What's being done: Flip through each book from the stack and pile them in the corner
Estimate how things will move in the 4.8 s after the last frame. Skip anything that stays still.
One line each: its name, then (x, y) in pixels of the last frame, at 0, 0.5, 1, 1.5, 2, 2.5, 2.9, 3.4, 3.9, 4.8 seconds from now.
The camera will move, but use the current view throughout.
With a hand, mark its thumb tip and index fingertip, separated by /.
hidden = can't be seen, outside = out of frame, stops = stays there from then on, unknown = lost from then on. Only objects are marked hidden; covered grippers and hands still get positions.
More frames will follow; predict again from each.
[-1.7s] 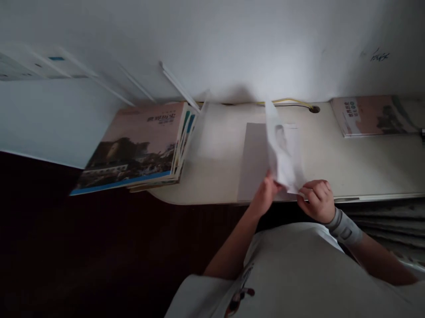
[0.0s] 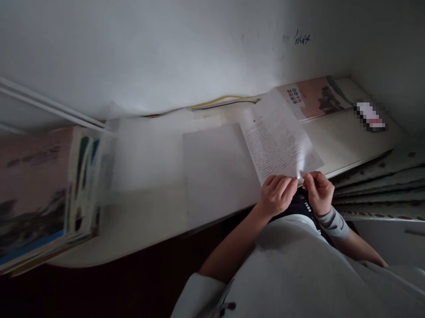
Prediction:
clear plastic book cover: (244, 163) (247, 160) (251, 157) (248, 160) (249, 159) (253, 158) stops
left hand: (294, 183)/(297, 182) (293, 181)/(297, 172) (303, 191)/(299, 169) (259, 181)/(247, 162) (260, 180)/(249, 163) (300, 191)/(296, 170) (288, 191)/(285, 169) (292, 190)/(283, 165) (302, 195)/(298, 167) (309, 183)/(306, 159)
right hand: (306, 176)/(305, 182) (314, 164)/(313, 172) (310, 164)/(312, 153) (262, 203)/(272, 174) (275, 190)/(281, 170) (320, 161)/(318, 158) (317, 161)/(317, 164) (321, 162)/(327, 170) (322, 163)/(326, 169) (325, 161)/(326, 164)

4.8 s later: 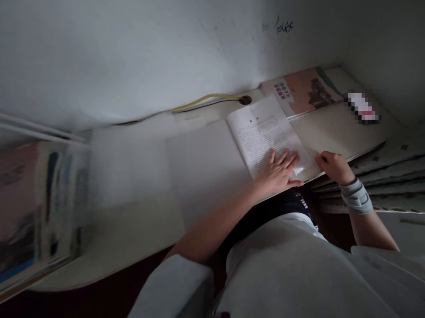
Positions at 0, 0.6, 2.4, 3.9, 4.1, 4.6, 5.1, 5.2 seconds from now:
white and green calligraphy workbook: (244, 157) (244, 159) hidden (218, 178) (219, 179) (219, 172) stops
clear plastic book cover: (244, 160) (234, 166) (191, 191) (166, 208) (166, 209) (179, 192) (240, 158) (240, 158)
left hand: (301, 184)/(298, 159) (213, 190)/(201, 175) (168, 203)/(169, 187) (164, 203)/(155, 188) (166, 207)/(167, 189) (186, 209)/(182, 195) stops
right hand: (317, 159)/(319, 162) (260, 196)/(252, 180) unknown

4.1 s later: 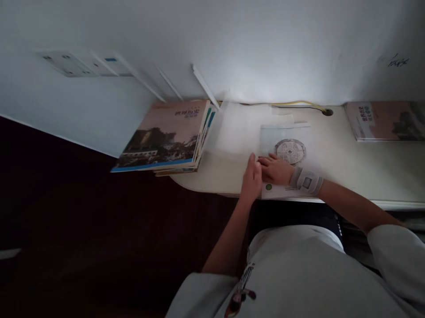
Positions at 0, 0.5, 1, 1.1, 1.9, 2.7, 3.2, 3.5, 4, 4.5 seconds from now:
white and green calligraphy workbook: (288, 162) (291, 156) (298, 155) (303, 154) (342, 159) (341, 158) (342, 157) (344, 153) (348, 150) (354, 146)
clear plastic book cover: (268, 161) (269, 156) (325, 148) stops
left hand: (257, 162)/(257, 152) (258, 172)/(257, 162) (257, 171)/(257, 160) (257, 172)/(257, 160) (285, 167)/(289, 158) (323, 169)/(319, 153) (324, 170)/(319, 153) (328, 163)/(323, 154) (341, 151)/(330, 162) (364, 145)/(359, 155)
right hand: (260, 177)/(255, 168) (260, 164)/(257, 162) (271, 155)/(277, 158) (280, 147)/(285, 152) (378, 159)/(370, 153) (371, 161)/(369, 154) (372, 159)/(370, 154) (361, 171)/(355, 150) (337, 176)/(339, 145) (355, 169)/(364, 139)

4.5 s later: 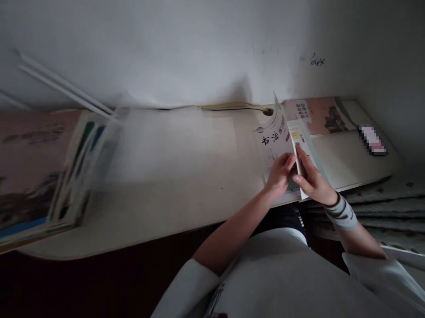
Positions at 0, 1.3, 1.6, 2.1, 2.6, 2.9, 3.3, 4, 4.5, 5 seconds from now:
white and green calligraphy workbook: (290, 155) (282, 164) (279, 165) (273, 165) (272, 165) (272, 165) (273, 163) (274, 163) (273, 164) (266, 166)
clear plastic book cover: (264, 161) (256, 166) (254, 167) (251, 166) (253, 166) (253, 166) (251, 166) (247, 167) (251, 166) (253, 166)
left hand: (296, 154)/(296, 162) (242, 177)/(227, 161) (237, 181)/(222, 161) (227, 182)/(227, 165) (232, 181)/(230, 167) (227, 183)/(229, 168) (226, 199)/(230, 185) (225, 204)/(231, 187) (225, 199)/(230, 183) (226, 198)/(226, 184)
right hand: (293, 179)/(297, 145) (245, 157)/(244, 139) (237, 155)/(238, 141) (241, 175)/(236, 156) (251, 208)/(242, 205) (252, 208)/(242, 204) (249, 217)/(236, 211) (237, 237)/(230, 208) (245, 234)/(230, 214) (242, 185)/(231, 168)

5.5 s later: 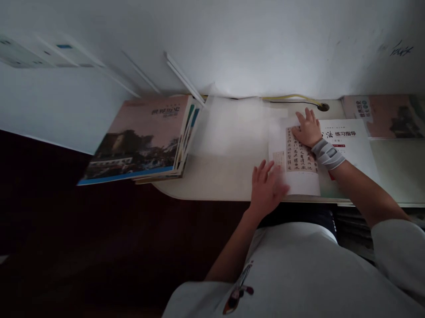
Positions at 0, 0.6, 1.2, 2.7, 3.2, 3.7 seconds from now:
left hand: (288, 187)/(282, 169) (289, 193)/(297, 179) (314, 196)/(319, 184) (304, 196)/(309, 182) (307, 199)/(312, 185) (309, 201)/(312, 186)
right hand: (292, 131)/(294, 114) (300, 125)/(304, 113) (295, 135)/(296, 118) (285, 115)/(288, 118) (278, 122)/(280, 122) (273, 126)/(274, 127)

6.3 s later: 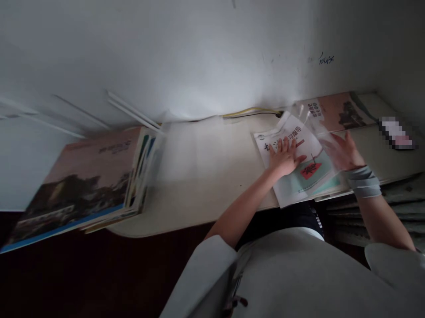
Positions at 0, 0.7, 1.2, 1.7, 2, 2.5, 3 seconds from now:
white and green calligraphy workbook: (296, 163) (298, 163) (305, 177) (281, 178) (272, 175) (271, 174) (275, 175)
clear plastic book cover: (307, 150) (298, 163) (303, 177) (281, 178) (272, 175) (270, 174) (275, 175)
left hand: (305, 153)/(294, 138) (273, 135)/(266, 128) (267, 143)/(262, 145) (242, 150)/(240, 142) (243, 149)/(238, 137) (276, 188)/(276, 167) (231, 152)/(230, 155)
right hand: (343, 133)/(324, 134) (330, 159)/(329, 147) (336, 155)/(338, 155) (297, 151)/(298, 150) (280, 146)/(281, 138) (266, 190)/(263, 164) (308, 147)/(311, 148)

